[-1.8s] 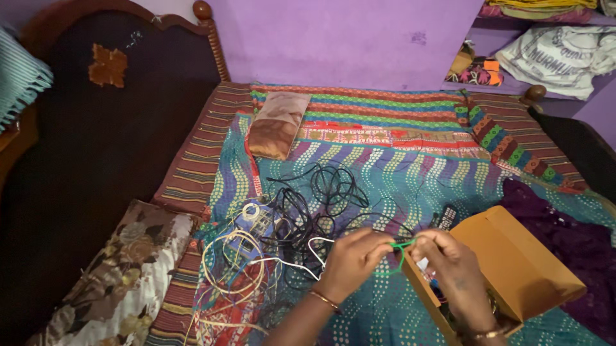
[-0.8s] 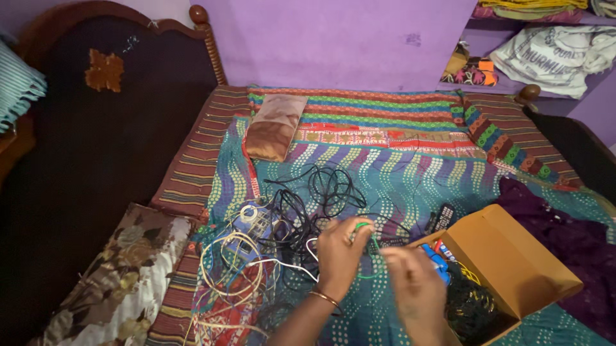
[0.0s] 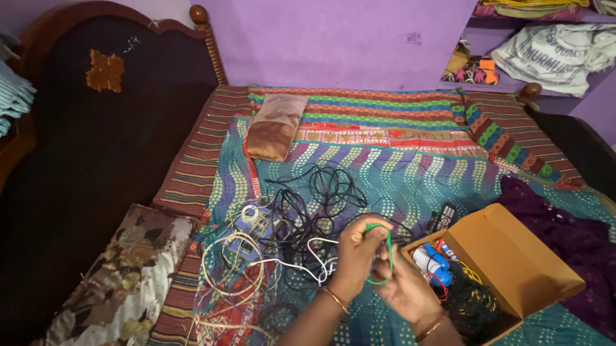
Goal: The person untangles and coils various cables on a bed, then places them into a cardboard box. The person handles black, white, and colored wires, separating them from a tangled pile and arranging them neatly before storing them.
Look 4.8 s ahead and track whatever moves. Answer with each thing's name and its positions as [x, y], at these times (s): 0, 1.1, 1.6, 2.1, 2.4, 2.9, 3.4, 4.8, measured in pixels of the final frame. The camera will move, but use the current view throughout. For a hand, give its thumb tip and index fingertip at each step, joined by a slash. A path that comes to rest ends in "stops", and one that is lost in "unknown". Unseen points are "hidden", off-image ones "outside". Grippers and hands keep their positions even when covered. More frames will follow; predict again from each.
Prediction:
green wire: [382, 254] [382, 254] [387, 264] [382, 235] [384, 226] [386, 249] [385, 262] [398, 248]
left hand: [387, 232]/[391, 231] [382, 238]/[382, 235] [387, 244]/[386, 243] [366, 212]/[367, 210] [361, 212]/[364, 212] [378, 231]/[365, 194] [385, 233]/[389, 235] [386, 244]/[389, 236]
right hand: [396, 246]/[385, 258] [396, 256]/[403, 246] [401, 255]/[401, 246] [402, 249]/[384, 241] [381, 253]/[373, 245] [400, 246]/[389, 255] [398, 252]/[385, 253] [405, 243]/[403, 236]

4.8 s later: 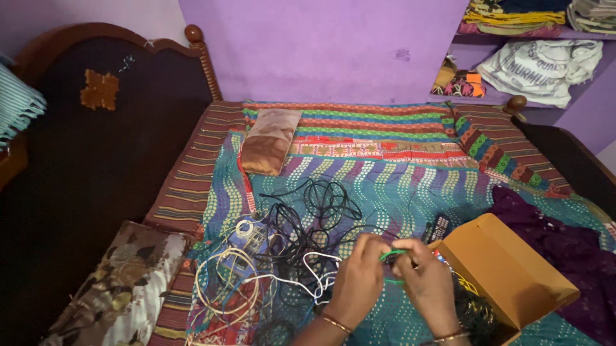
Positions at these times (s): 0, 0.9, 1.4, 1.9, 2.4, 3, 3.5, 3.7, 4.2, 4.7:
green wire: [393, 263] [391, 263] [388, 267] [403, 263] [401, 274] [459, 303] [481, 318] [468, 335] [453, 324] [454, 325]
left hand: [381, 260]/[383, 251] [378, 247]/[378, 244] [386, 270]/[393, 260] [387, 252]/[397, 246] [387, 261]/[399, 258] [456, 294]/[458, 290] [478, 298]/[475, 297] [464, 315]/[462, 314] [447, 315]/[444, 300] [444, 316]/[447, 299]
right hand: [400, 257]/[398, 250] [404, 255]/[387, 253] [397, 274]/[406, 279] [401, 258]/[406, 256] [415, 256]/[402, 265] [476, 299]/[464, 308] [515, 319]/[509, 312] [486, 334]/[490, 332] [455, 331]/[468, 318] [450, 333]/[458, 314]

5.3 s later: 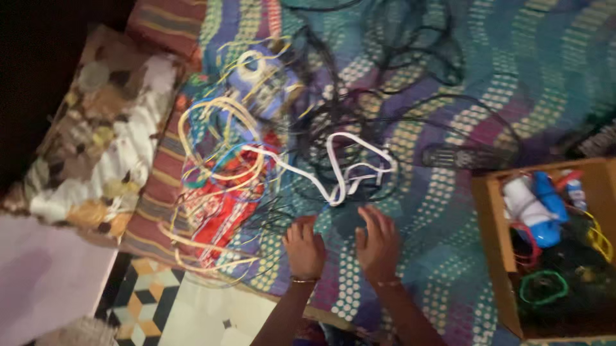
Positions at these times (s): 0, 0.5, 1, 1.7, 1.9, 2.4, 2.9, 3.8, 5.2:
white cable: [342, 171] [342, 171] [323, 217] [322, 254] [412, 248] [482, 117] [581, 207] [533, 168] [484, 336]
thin blue wire: hidden [328, 227] [328, 227] [328, 227] [328, 227] [328, 227] [286, 205] [351, 222] [300, 298]
left hand: [318, 235]/[312, 219] [272, 237]/[264, 221] [300, 232]/[289, 210] [259, 302]/[266, 297] outside outside [362, 326]/[339, 276] [480, 331]/[462, 302] outside/[433, 335]
right hand: [359, 227]/[362, 208] [358, 225]/[362, 220] [310, 225]/[319, 197] [334, 272]/[336, 227] [354, 251]/[365, 216] outside unknown

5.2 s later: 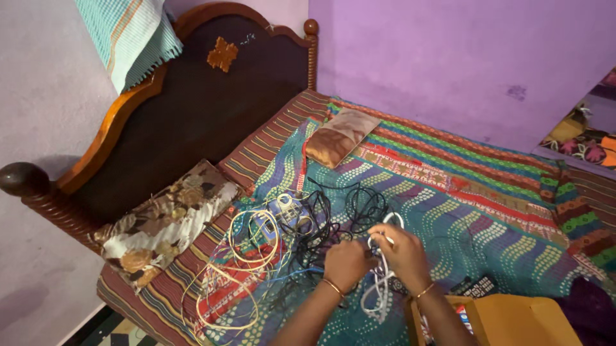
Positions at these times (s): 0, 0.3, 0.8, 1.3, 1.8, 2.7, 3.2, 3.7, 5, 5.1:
white cable: [383, 264] [391, 258] [401, 260] [418, 222] [447, 212] [397, 238] [385, 241] [421, 216] [417, 235] [421, 234]
thin blue wire: [310, 271] [305, 268] [315, 264] [304, 261] [296, 258] hidden hidden hidden hidden hidden
left hand: [378, 264]/[366, 258] [361, 248]/[355, 247] [378, 268]/[381, 267] [328, 252]/[327, 234] [350, 238]/[354, 236] [374, 213]/[377, 214] [386, 211]/[386, 192] [380, 220]/[378, 220] [408, 232]/[408, 239] [410, 236]/[408, 246]
right hand: [373, 234]/[373, 229] [407, 240]/[407, 235] [416, 225]/[410, 232] [479, 184]/[472, 191] [603, 161]/[588, 164] [429, 214]/[419, 219] [396, 228]/[387, 231] [463, 214]/[472, 203] [453, 201]/[435, 203] [465, 204]/[446, 208]

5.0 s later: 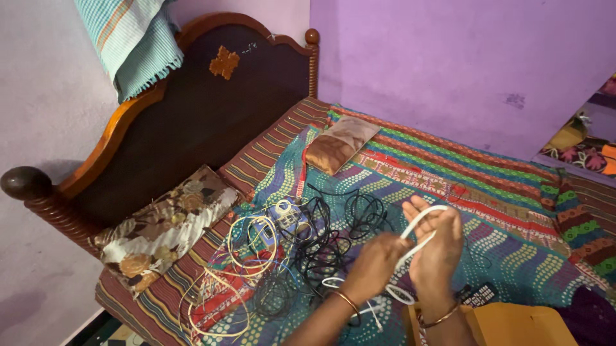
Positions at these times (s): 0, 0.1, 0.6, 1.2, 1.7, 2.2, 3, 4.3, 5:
white cable: [412, 245] [417, 243] [416, 241] [358, 271] [414, 234] [386, 237] [401, 235] [365, 268] [422, 234]
left hand: [403, 242]/[403, 248] [405, 245]/[404, 255] [392, 241]/[396, 236] [387, 257]/[381, 239] [403, 250]/[404, 245] [371, 235]/[373, 234] [386, 235]/[394, 239] [395, 243]/[392, 238] [383, 235]/[381, 226]
right hand: [449, 211]/[431, 212] [461, 214]/[442, 217] [490, 219]/[479, 217] [397, 255]/[392, 253] [451, 215]/[434, 206] [451, 217]/[476, 197] [432, 218]/[416, 222] [364, 262]/[377, 199] [447, 216]/[438, 211]

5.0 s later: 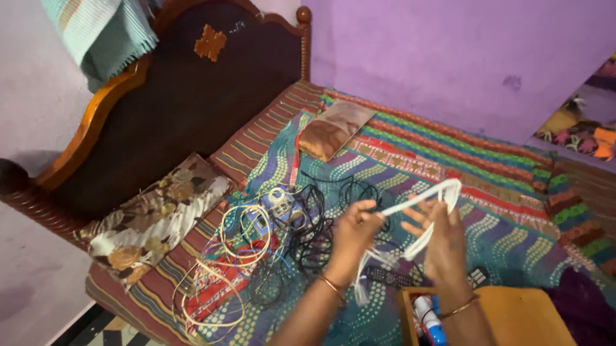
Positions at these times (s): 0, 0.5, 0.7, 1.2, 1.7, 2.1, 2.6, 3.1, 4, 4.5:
white cable: [419, 217] [426, 219] [395, 226] [408, 203] [420, 213] [393, 222] [423, 223] [382, 206] [413, 218] [421, 221]
left hand: [380, 219]/[377, 210] [408, 241]/[409, 240] [378, 222]/[373, 223] [371, 216]/[370, 202] [399, 229]/[399, 218] [388, 223]/[382, 208] [414, 236]/[410, 220] [382, 228]/[375, 222] [394, 230]/[398, 211] [411, 252]/[393, 219]
right hand: [445, 199]/[435, 194] [449, 201]/[444, 197] [424, 218]/[467, 178] [409, 195]/[406, 202] [460, 188]/[439, 189] [395, 233]/[420, 175] [447, 199]/[427, 202] [432, 225]/[477, 185] [411, 205]/[398, 202] [424, 207]/[415, 207]

